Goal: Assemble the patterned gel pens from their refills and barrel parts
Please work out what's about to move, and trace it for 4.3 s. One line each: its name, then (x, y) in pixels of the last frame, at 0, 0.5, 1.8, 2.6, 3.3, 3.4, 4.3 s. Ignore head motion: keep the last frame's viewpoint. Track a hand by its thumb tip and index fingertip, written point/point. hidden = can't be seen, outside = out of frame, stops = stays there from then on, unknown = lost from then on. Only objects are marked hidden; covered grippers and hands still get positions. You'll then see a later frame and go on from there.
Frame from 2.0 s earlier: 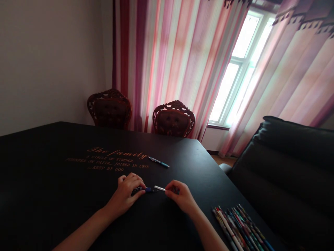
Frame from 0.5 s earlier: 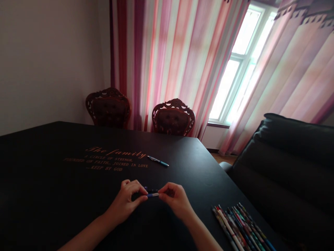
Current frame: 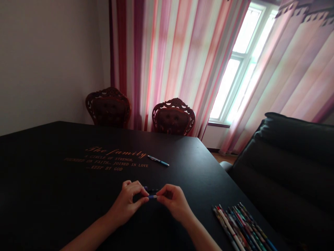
dark blue patterned pen barrel: (143, 188) (143, 188) (143, 188) hidden hidden hidden (134, 186)
dark blue pen grip: (151, 197) (153, 200) (168, 180) (166, 185) (156, 192) (157, 190) (168, 183)
white pen tip section: (156, 197) hidden (164, 179) (162, 185) (151, 192) (152, 190) (164, 183)
gel pen refill: (153, 190) (153, 190) (147, 190) (150, 186) (147, 192) (148, 191) (154, 184)
left hand: (148, 199)/(147, 198) (149, 201)/(148, 202) (139, 192)/(139, 191) (141, 187)/(140, 188) (145, 190)/(145, 192) (146, 191)/(145, 188) (140, 186)/(142, 186)
right hand: (157, 199)/(157, 198) (155, 201)/(156, 200) (172, 181)/(172, 182) (170, 186)/(169, 184) (160, 194)/(159, 191) (161, 193)/(160, 190) (172, 185)/(171, 183)

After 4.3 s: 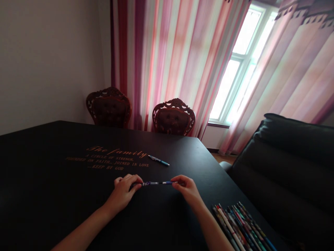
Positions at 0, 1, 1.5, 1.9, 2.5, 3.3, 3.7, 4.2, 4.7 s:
dark blue patterned pen barrel: (138, 184) (145, 190) (145, 188) (145, 188) (145, 189) (149, 181) (157, 173) (215, 215) (210, 211)
dark blue pen grip: (169, 183) (162, 189) (161, 188) (161, 187) (160, 188) (162, 183) (166, 179) (225, 237) hidden
left hand: (141, 185)/(143, 185) (145, 192)/(145, 190) (146, 190)/(145, 189) (146, 190)/(145, 189) (144, 191)/(144, 189) (139, 176)/(143, 177) (137, 172)/(145, 175) (142, 178)/(149, 182) (142, 179)/(150, 186)
right hand: (172, 184)/(171, 182) (165, 182)/(166, 200) (165, 184)/(165, 193) (164, 185)/(165, 193) (164, 188)/(164, 192) (165, 185)/(165, 189) (172, 182)/(170, 182) (230, 245)/(227, 244) (180, 198)/(179, 191)

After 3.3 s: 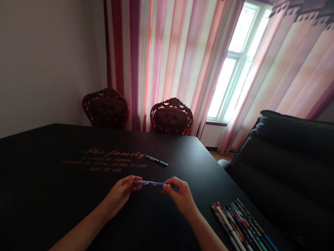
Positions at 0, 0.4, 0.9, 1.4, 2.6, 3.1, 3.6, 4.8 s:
dark blue patterned pen barrel: (146, 183) (153, 174) (213, 214) (208, 210) stops
dark blue pen grip: (160, 184) (164, 180) (224, 235) hidden hidden hidden hidden hidden
light blue patterned pen barrel: (154, 160) (154, 160) (154, 160) (154, 160) (140, 189) (140, 191) (140, 190) (133, 184)
light blue pen grip: (163, 163) (163, 163) (163, 163) (163, 163) (151, 189) (152, 192) (153, 191) (163, 183)
left hand: (136, 177)/(141, 178) (134, 173)/(143, 176) (140, 179)/(147, 183) (140, 180)/(148, 187) (143, 191)/(146, 195) (142, 192)/(148, 191) (142, 192)/(149, 189) (137, 189)/(139, 190)
right hand: (163, 186)/(163, 190) (170, 183)/(168, 183) (229, 243)/(226, 242) (178, 198)/(177, 191) (154, 188)/(154, 194) (157, 192)/(156, 189) (155, 190)/(154, 188) (166, 182)/(163, 180)

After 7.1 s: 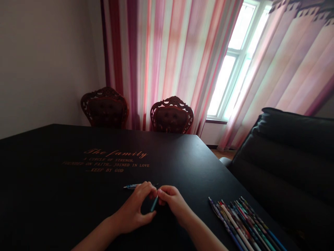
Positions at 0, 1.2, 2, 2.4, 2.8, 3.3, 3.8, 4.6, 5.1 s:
light blue pen grip: (154, 204) (148, 196) (148, 189) (151, 190) (152, 193) (153, 195) (154, 194) (169, 181) (163, 185)
white pen tip section: (158, 195) (160, 194) (157, 189) (160, 188) (158, 192) (157, 195) (159, 194) (165, 182) (159, 187)
left hand: (152, 212)/(156, 200) (144, 199)/(144, 196) (145, 191)/(146, 190) (147, 193)/(147, 193) (149, 197)/(149, 196) (149, 199)/(148, 199) (151, 198)/(149, 197) (140, 188)/(140, 189) (143, 190)/(143, 191)
right hand: (156, 192)/(156, 199) (167, 197)/(165, 193) (164, 192)/(163, 191) (164, 188)/(164, 187) (161, 192)/(161, 192) (157, 197)/(158, 197) (154, 197)/(155, 194) (172, 182)/(172, 180) (167, 186)/(167, 184)

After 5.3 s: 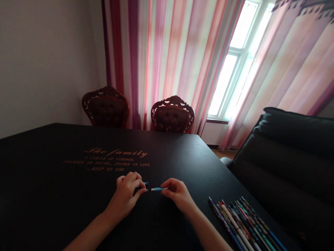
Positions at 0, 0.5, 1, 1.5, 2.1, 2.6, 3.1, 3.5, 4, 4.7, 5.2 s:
light blue patterned pen barrel: (144, 184) (139, 182) (139, 184) (146, 189) (146, 187) (146, 186) (146, 187) (148, 176) (142, 177) (217, 216) (218, 217)
light blue pen grip: (158, 189) (169, 179) (169, 180) (161, 187) (161, 187) (161, 185) (161, 185) (164, 179) (158, 184) (230, 238) (233, 245)
white pen tip section: (153, 190) (165, 179) (164, 181) hidden hidden hidden hidden hidden hidden hidden hidden
gel pen refill: (149, 190) (155, 179) (154, 182) hidden hidden hidden hidden hidden hidden hidden hidden
left hand: (145, 189)/(145, 190) (137, 183)/(137, 183) (140, 185)/(141, 185) (146, 190)/(146, 190) (146, 188)/(145, 189) (145, 187)/(145, 187) (145, 189)/(145, 186) (138, 172)/(143, 176) (135, 171)/(141, 173) (142, 176)/(145, 179) (142, 177)/(146, 180)
right hand: (161, 192)/(162, 188) (172, 180)/(173, 179) (172, 181)/(172, 179) (165, 189)/(165, 185) (165, 183)/(166, 191) (165, 181)/(165, 191) (166, 180)/(165, 194) (168, 179)/(167, 182) (163, 188)/(163, 188) (235, 245)/outside (234, 247)/(254, 228)

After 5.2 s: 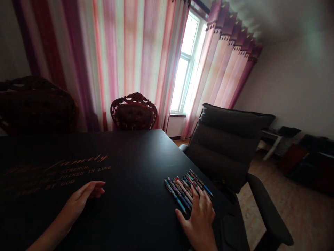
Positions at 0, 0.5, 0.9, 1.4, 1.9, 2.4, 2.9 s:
bunch of patterned gel pens: (188, 190) (186, 189) (184, 180) (145, 174) (108, 170) (108, 171) (110, 176)
left hand: (98, 182)/(104, 184) (101, 184)/(106, 186) (101, 186)/(107, 187) (98, 186)/(104, 185) (90, 184)/(93, 173) (91, 184)/(87, 171) (99, 190)/(99, 173)
right hand: (182, 206)/(192, 187) (183, 201)/(187, 174) (189, 193)/(184, 174) (156, 180)/(147, 171) (115, 175)/(109, 162) (100, 185)/(118, 159) (133, 171)/(137, 163)

